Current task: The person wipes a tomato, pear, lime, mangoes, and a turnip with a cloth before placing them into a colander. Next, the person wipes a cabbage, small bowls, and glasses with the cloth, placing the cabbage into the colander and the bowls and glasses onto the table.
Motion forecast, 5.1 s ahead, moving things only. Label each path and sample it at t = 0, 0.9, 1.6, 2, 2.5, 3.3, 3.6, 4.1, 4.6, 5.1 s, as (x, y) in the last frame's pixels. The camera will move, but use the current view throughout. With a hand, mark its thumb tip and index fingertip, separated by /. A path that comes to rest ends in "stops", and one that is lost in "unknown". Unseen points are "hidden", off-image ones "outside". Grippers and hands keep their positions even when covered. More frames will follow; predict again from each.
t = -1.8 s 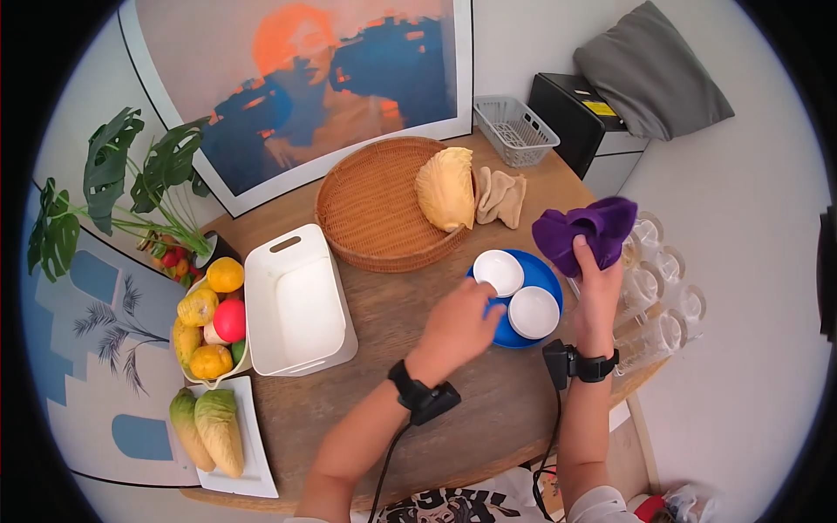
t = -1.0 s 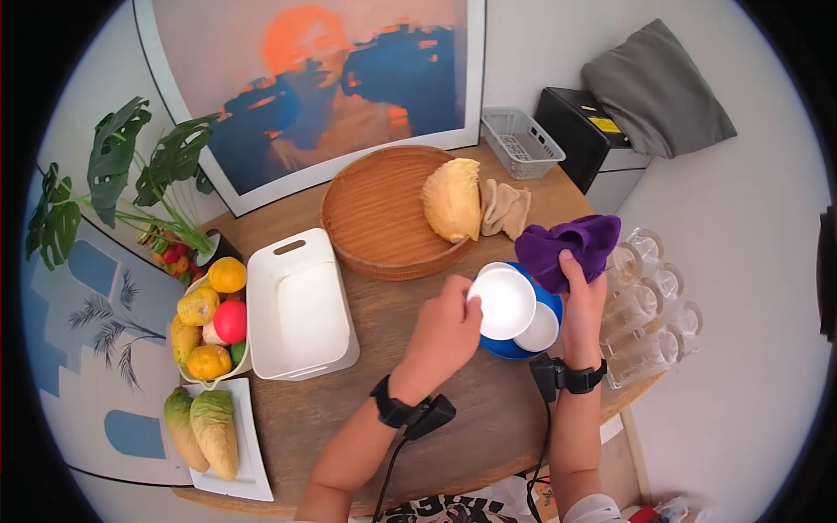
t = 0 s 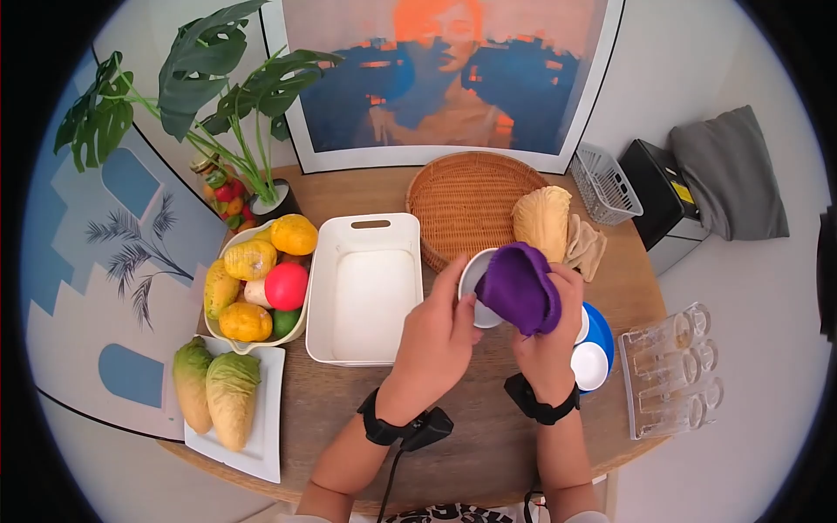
purple cloth: (521, 288) (536, 290) (534, 284) (563, 307) (573, 305) (577, 312) (598, 287) (527, 322) (576, 289) (585, 278)
small white bowl: (484, 289) (496, 289) (490, 296) (513, 331) (521, 331) (493, 302) (524, 304) (496, 263) (524, 313) (516, 305)
left hand: (475, 309)/(470, 269) (489, 317)/(488, 278) (495, 326)/(481, 254) (513, 369)/(517, 270) (524, 372)/(523, 273) (482, 291)/(497, 298) (504, 305)/(529, 295) (461, 284)/(503, 268) (506, 315)/(527, 304) (496, 312)/(522, 303)
right hand: (511, 304)/(540, 277) (521, 303)/(551, 270) (507, 309)/(537, 266) (536, 322)/(562, 274) (550, 319)/(579, 276) (551, 332)/(592, 281) (580, 300)/(612, 267) (511, 335)/(541, 290) (560, 302)/(590, 269) (570, 291)/(591, 262)

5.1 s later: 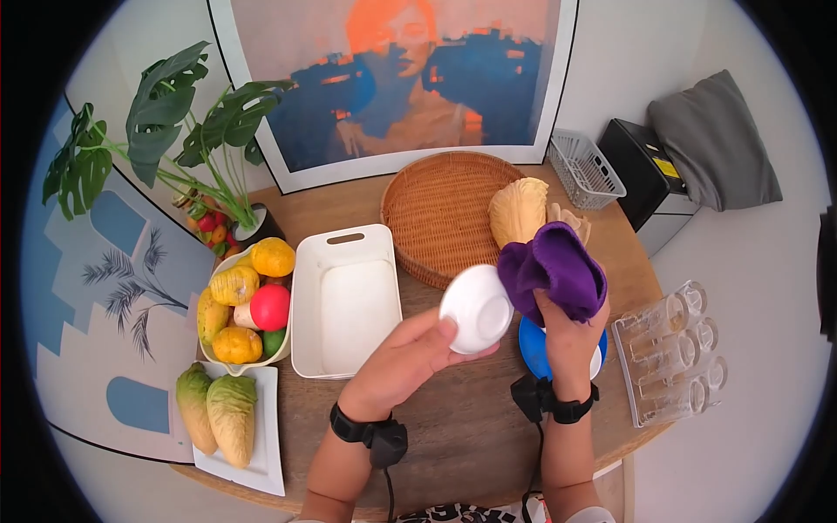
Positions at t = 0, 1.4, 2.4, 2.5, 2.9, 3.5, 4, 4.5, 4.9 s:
purple cloth: (555, 272) (501, 324) (531, 294) (548, 278) (532, 310) (711, 307) (721, 310) (711, 302) (703, 296)
small white bowl: (476, 309) (452, 284) (494, 343) (497, 336) (466, 294) (562, 303) (555, 313) stops
left hand: (456, 318)/(488, 305) (456, 324)/(461, 281) (490, 373)/(498, 347) (485, 377)/(497, 345) (479, 332)/(484, 298) (548, 325)/(560, 303) (559, 362)/(575, 333) (564, 357)/(556, 339) (553, 347)/(549, 326)
right hand: (538, 288)/(561, 254) (482, 346)/(510, 290) (512, 322)/(536, 272) (530, 304)/(554, 260) (531, 325)/(542, 280) (697, 316)/(721, 292) (708, 311)/(728, 292) (700, 306)/(719, 284) (691, 301)/(711, 278)

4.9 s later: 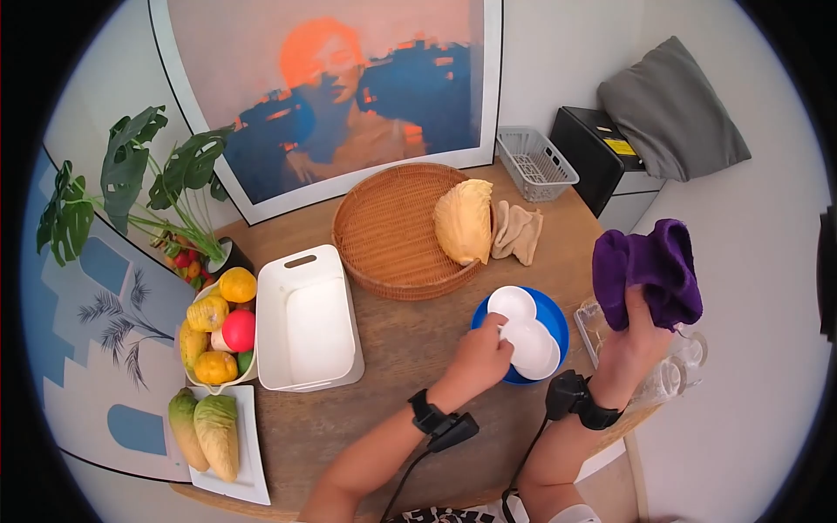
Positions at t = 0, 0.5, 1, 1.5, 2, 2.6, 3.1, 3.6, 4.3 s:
purple cloth: (647, 272) (521, 281) (401, 325) (427, 314) (421, 335) (429, 334) (437, 294) (430, 334) (445, 317)
small white bowl: (526, 343) (443, 320) (418, 327) (384, 335) (380, 305) (386, 301) (386, 327) (390, 327) (403, 338)
left hand: (504, 344)/(499, 324) (428, 339)/(428, 315) (426, 362)/(430, 333) (400, 360)/(391, 318) (398, 358)/(383, 272) (402, 364)/(386, 277) (406, 373)/(387, 277) (419, 382)/(396, 286) (426, 378)/(407, 286)
right hand: (632, 280)/(656, 251) (502, 310)/(534, 256) (417, 337)/(406, 295) (420, 329)/(430, 286) (413, 355)/(420, 306) (422, 349)/(425, 305) (425, 311)/(447, 269) (416, 348)/(423, 299) (428, 349)/(441, 285)

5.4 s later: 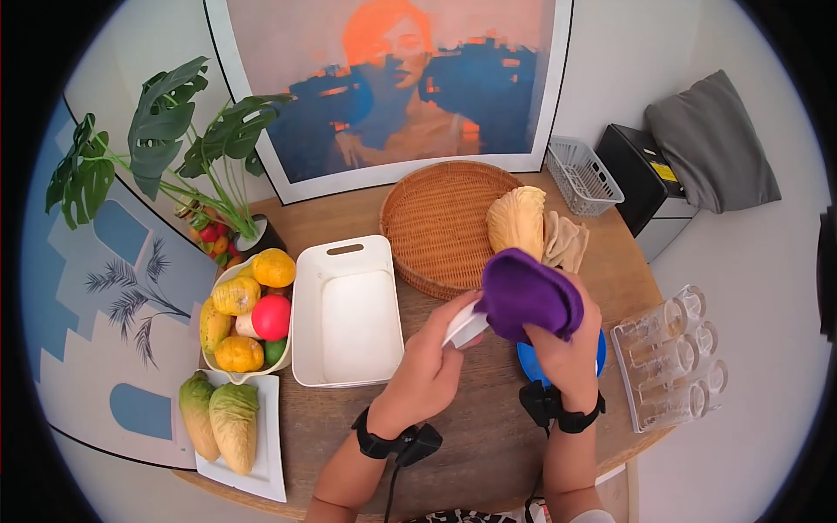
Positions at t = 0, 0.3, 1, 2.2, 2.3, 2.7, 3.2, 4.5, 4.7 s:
purple cloth: (530, 295) (528, 289) (495, 312) (559, 289) (544, 287) (451, 345) (536, 285) (432, 333) (474, 312)
small white bowl: (466, 324) (448, 310) (465, 349) (492, 316) (482, 314) (478, 313) (474, 311) hidden hidden
left hand: (459, 348)/(476, 297) (445, 337)/(447, 281) (464, 342)/(463, 312) (481, 338)/(465, 298) (483, 336)/(473, 302) (461, 357)/(462, 338) (472, 328)/(467, 309) (451, 347)/(460, 320) (450, 337)/(449, 306)
right hand: (518, 320)/(529, 278) (510, 312)/(522, 278) (499, 339)/(506, 295) (534, 292)/(554, 265) (520, 294)/(536, 264) (481, 344)/(479, 316) (512, 295)/(524, 256) (468, 339)/(461, 316) (481, 322)/(483, 298)

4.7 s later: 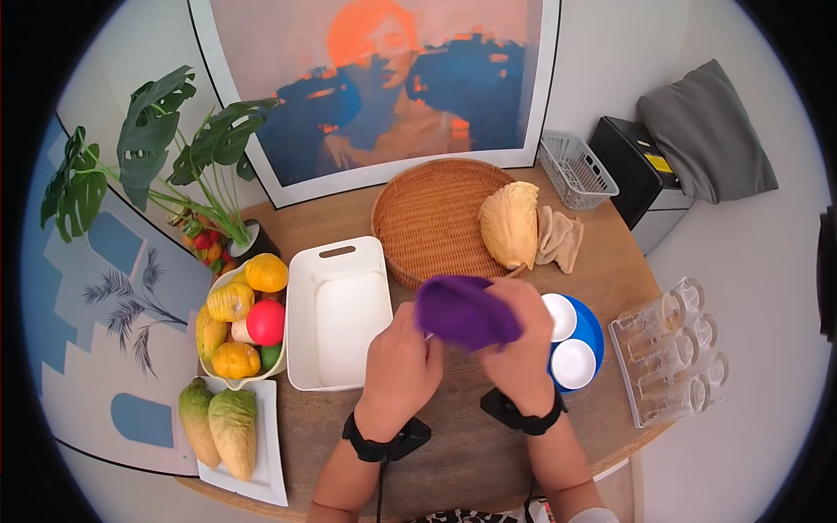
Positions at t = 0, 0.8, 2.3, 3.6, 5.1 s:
purple cloth: (466, 312) (534, 297) (663, 277) (694, 296) (471, 334)
small white bowl: hidden (430, 279) (542, 319) (559, 312) (559, 312)
small white bowl: (573, 363) hidden hidden (589, 365) (473, 288)
left hand: (442, 338)/(441, 307) (422, 302)/(429, 284) (528, 357)/(537, 341) (552, 361)/(534, 368) (467, 349)/(446, 284)
right hand: (473, 322)/(474, 298) (518, 321)/(532, 276) (654, 276)/(671, 264) (687, 294)/(702, 279) (493, 347)/(487, 300)

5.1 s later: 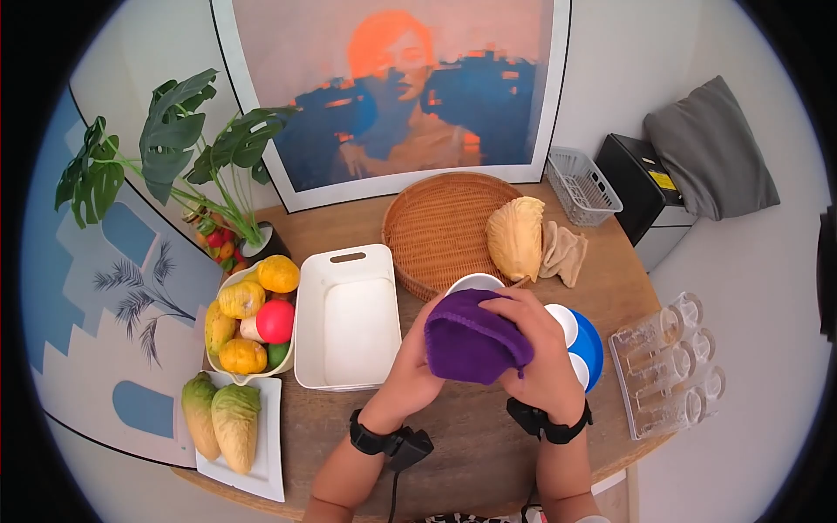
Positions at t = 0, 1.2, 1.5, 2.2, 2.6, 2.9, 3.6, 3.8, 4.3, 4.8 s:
purple cloth: (473, 337) (520, 374) (510, 331) (518, 356) (518, 329) (530, 347) (515, 376) (542, 336) (533, 311) (463, 379)
small white bowl: (476, 293) (475, 333) (469, 353) (467, 324) (471, 338) (488, 363) (447, 332) (464, 322) (482, 347) (456, 303)
left hand: (469, 353)/(452, 290) (486, 396)/(472, 293) (485, 397)/(471, 295) (485, 380)/(460, 283) (488, 388)/(467, 288) (502, 402)/(481, 294) (465, 330)/(450, 322) (447, 328)/(456, 315) (479, 360)/(493, 328) (411, 314)/(443, 293)
right hand: (493, 352)/(489, 306) (518, 390)/(504, 337) (513, 346)/(515, 306) (516, 382)/(504, 321) (520, 342)/(527, 292) (538, 376)/(520, 309) (528, 402)/(513, 329) (531, 358)/(533, 301) (522, 336)/(539, 285) (474, 380)/(461, 347)

